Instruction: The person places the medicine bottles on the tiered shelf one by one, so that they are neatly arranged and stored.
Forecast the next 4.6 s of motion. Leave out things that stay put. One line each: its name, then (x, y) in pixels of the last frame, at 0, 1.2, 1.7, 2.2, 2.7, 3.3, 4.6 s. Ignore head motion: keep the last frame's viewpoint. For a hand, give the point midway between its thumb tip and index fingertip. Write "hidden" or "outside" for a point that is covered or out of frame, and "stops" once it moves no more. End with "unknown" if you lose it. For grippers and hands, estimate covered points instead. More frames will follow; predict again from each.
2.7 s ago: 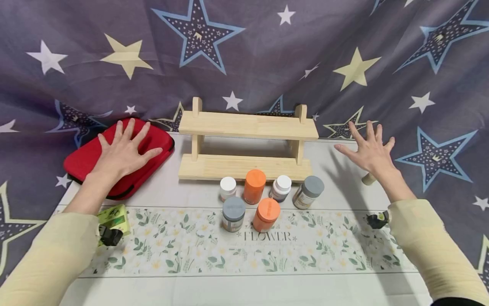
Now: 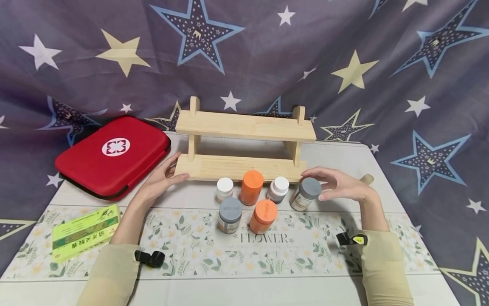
gray-capped bottle with yellow and white label: (306, 194) (306, 192) (318, 173) (315, 145) (297, 119) (264, 101) (217, 104)
right hand: (304, 185) (304, 187) (316, 166) (314, 135) (297, 107) (260, 88) (211, 93)

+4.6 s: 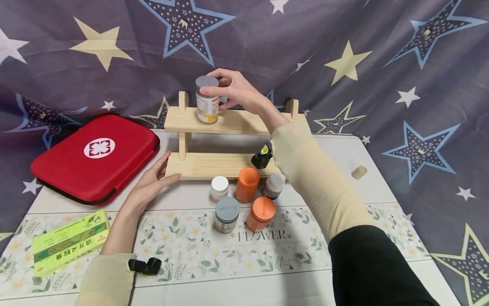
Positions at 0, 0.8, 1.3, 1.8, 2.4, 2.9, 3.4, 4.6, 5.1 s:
white bottle with purple label: (274, 185) (274, 185) (274, 185) (274, 185) (274, 185) (274, 185) (273, 185) (276, 177) (276, 158)
right hand: (200, 88) (217, 86) (246, 97) (267, 126) (272, 156) (271, 173) (269, 181) (272, 172) (272, 152)

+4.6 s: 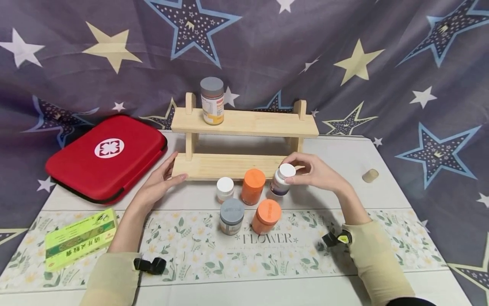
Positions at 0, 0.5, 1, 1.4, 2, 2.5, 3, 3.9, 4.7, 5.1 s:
white bottle with purple label: (283, 179) (282, 160) (273, 131) (262, 114) (252, 107) stops
right hand: (278, 174) (278, 154) (269, 123) (256, 106) (247, 99) (246, 100) (248, 98) (275, 125) (272, 166) (268, 192)

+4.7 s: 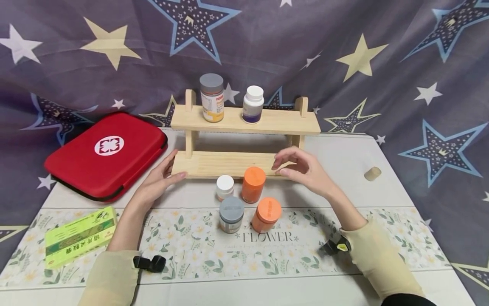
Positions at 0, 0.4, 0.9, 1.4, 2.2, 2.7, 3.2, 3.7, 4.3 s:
orange bottle: (267, 215) (267, 215) (266, 215) (266, 215) (280, 200) (291, 173) (298, 142) (296, 117) (292, 104)
right hand: (273, 165) (269, 190) (265, 208) (263, 211) (278, 191) (290, 165) (296, 131) (295, 103) (291, 92)

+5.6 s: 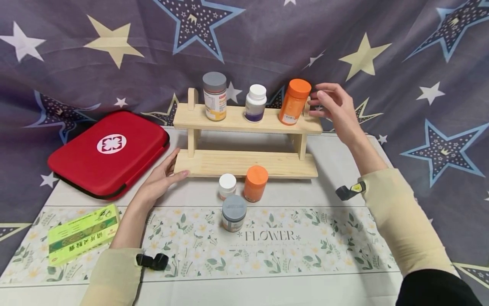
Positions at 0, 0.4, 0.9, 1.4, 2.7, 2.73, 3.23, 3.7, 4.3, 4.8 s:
orange bottle: (256, 184) (256, 184) (256, 184) (256, 184) (257, 181) (257, 180) (257, 161) (244, 144) (221, 142) (213, 149)
right hand: (311, 92) (311, 110) (283, 136) (258, 161) (252, 173) (252, 172) (251, 151) (238, 135) (214, 132) (206, 141)

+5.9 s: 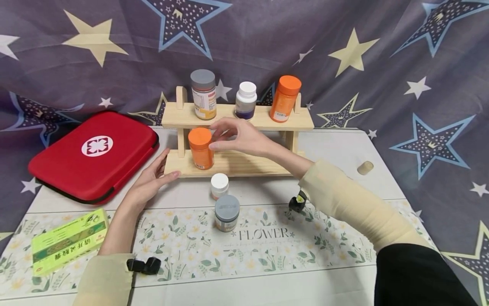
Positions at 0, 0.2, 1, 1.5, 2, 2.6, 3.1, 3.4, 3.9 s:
small white bottle: (219, 185) (219, 185) (219, 185) (220, 185) (222, 182) (233, 167) (241, 155) stops
right hand: (206, 139) (214, 146) (215, 177) (213, 184) (215, 180) (228, 161) (234, 148) stops

